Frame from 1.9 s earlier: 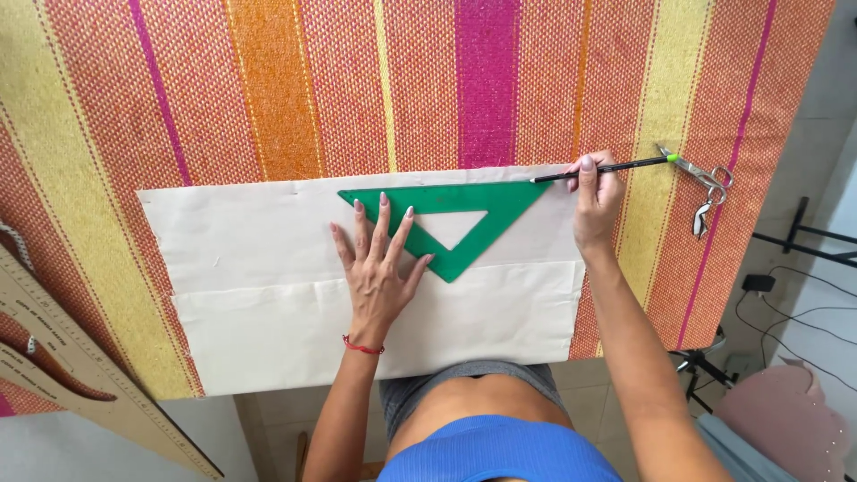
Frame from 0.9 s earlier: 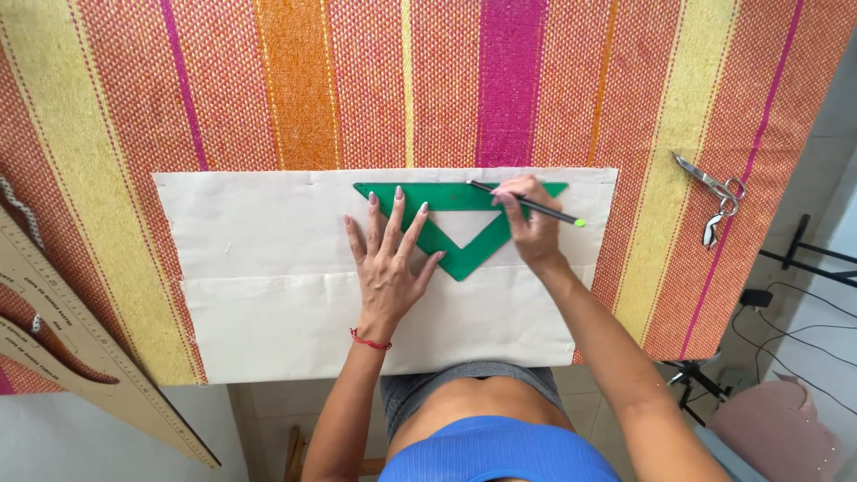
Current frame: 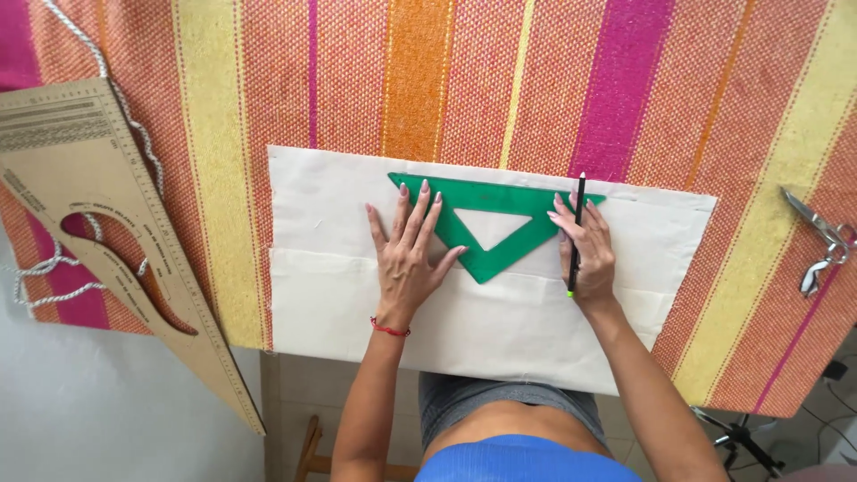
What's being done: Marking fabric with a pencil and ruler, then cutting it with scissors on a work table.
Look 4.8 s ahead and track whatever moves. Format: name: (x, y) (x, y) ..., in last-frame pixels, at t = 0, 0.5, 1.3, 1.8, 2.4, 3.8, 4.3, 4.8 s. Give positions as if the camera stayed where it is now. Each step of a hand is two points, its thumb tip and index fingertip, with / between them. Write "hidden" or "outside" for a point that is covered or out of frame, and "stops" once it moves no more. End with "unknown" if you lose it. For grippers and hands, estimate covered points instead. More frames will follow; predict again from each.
green triangular set square: (490, 218) (492, 220) (488, 216) (477, 218) (368, 204) (362, 203) stops
black pencil with green end: (577, 236) (613, 193) (553, 178) (496, 152) (456, 226) (430, 168) (290, 148) (387, 233)
left hand: (469, 245)/(443, 198) (467, 244)/(443, 198) (465, 242)/(440, 194) (458, 243)/(432, 194) (352, 233)/(310, 182) (344, 232)/(304, 179) (341, 233)/(303, 181) (301, 231)/(272, 189)
right hand: (560, 229)/(549, 213) (602, 179)/(575, 187) (529, 164)/(515, 178) (459, 144)/(448, 146) (432, 219)/(421, 207) (398, 154)/(386, 164) (266, 147)/(255, 150) (378, 236)/(356, 228)

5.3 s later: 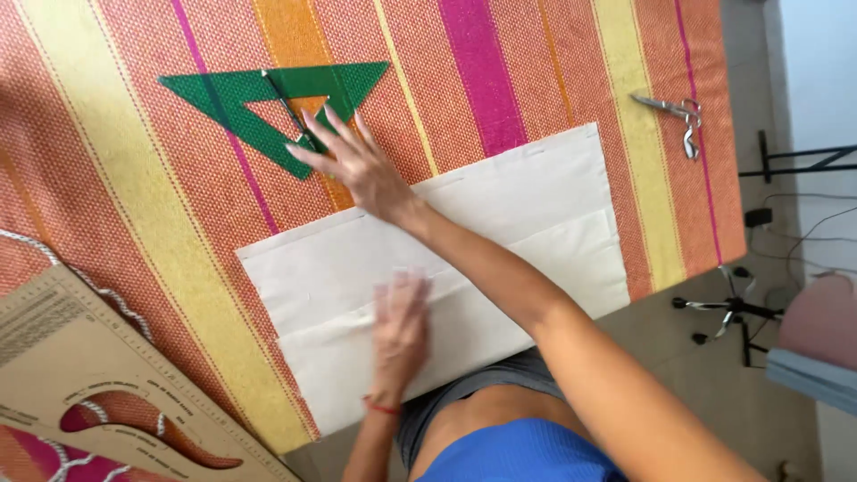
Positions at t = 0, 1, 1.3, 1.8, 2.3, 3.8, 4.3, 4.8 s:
green triangular set square: (285, 107) (308, 106) (308, 106) (308, 106) (308, 106) hidden hidden hidden
black pencil with green end: (292, 112) (368, 101) (368, 101) (368, 101) (368, 101) hidden hidden hidden
metal scissors: (676, 112) (676, 112) (676, 112) (664, 106) (675, 53) (620, 116) (617, 116) (654, 101)
left hand: (425, 310)/(429, 284) (512, 287)/(489, 266) (637, 253)/(628, 223) (719, 217)/(722, 220) (757, 192)/(739, 200) (759, 188)/(756, 188) (756, 194)/(755, 194) (752, 186)/(747, 197)
right hand: (330, 160)/(287, 152) (704, 218)/(731, 191) (704, 146)/(712, 125) (674, 110)/(680, 99) (675, 61)/(678, 63) (644, 112)/(623, 92) (648, 116)/(620, 92) (677, 115)/(646, 100)

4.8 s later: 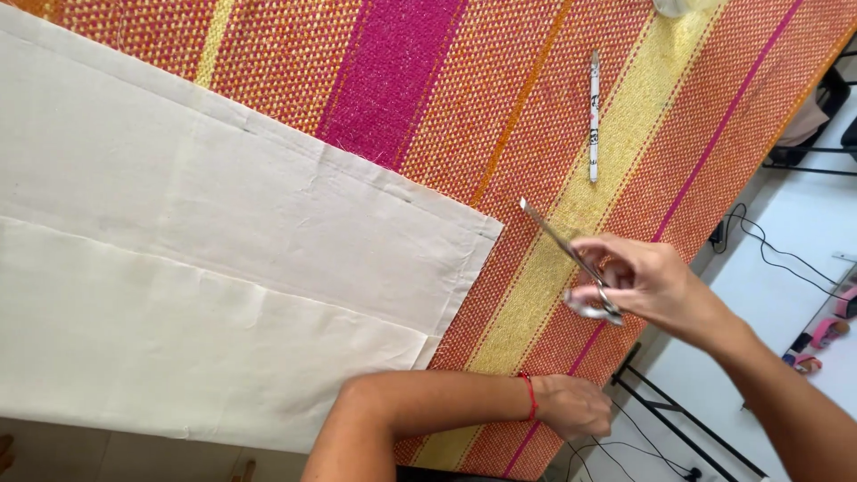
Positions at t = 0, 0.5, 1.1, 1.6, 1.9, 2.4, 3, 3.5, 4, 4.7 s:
metal scissors: (577, 264) (567, 284) (552, 273) (547, 264) (548, 264) (547, 264) (539, 261) (536, 259) (527, 256) (518, 252)
right hand: (585, 300)/(571, 254) (562, 325)/(544, 286) (558, 314)/(549, 277) (549, 307)/(545, 273) (547, 306)/(550, 277) (549, 307)/(548, 280) (539, 303)/(542, 278) (538, 305)/(535, 271) (527, 299)/(530, 273) (518, 294)/(531, 274)

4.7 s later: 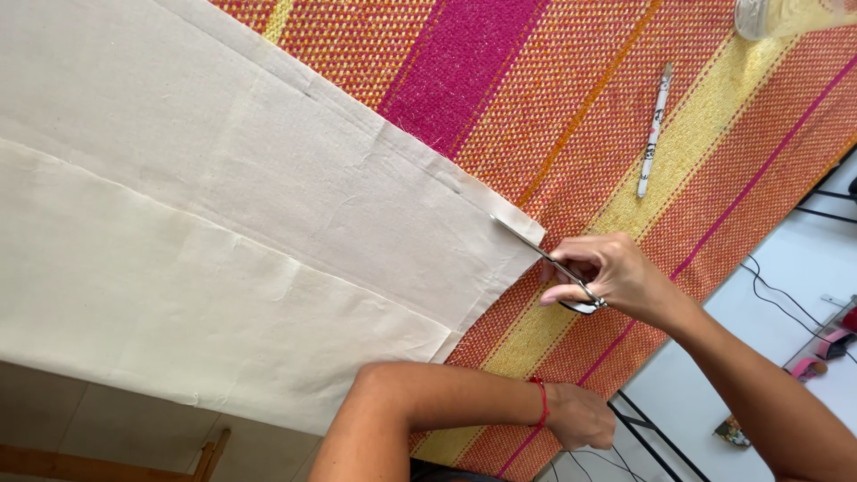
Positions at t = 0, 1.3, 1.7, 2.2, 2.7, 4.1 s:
metal scissors: (553, 261) (537, 246) (524, 243) (514, 237) (510, 232) (478, 213)
right hand: (545, 304)/(559, 285) (526, 295)/(562, 276) (515, 289)/(536, 267) (504, 287)/(530, 264) (498, 282)/(532, 266) (465, 263)/(509, 240)

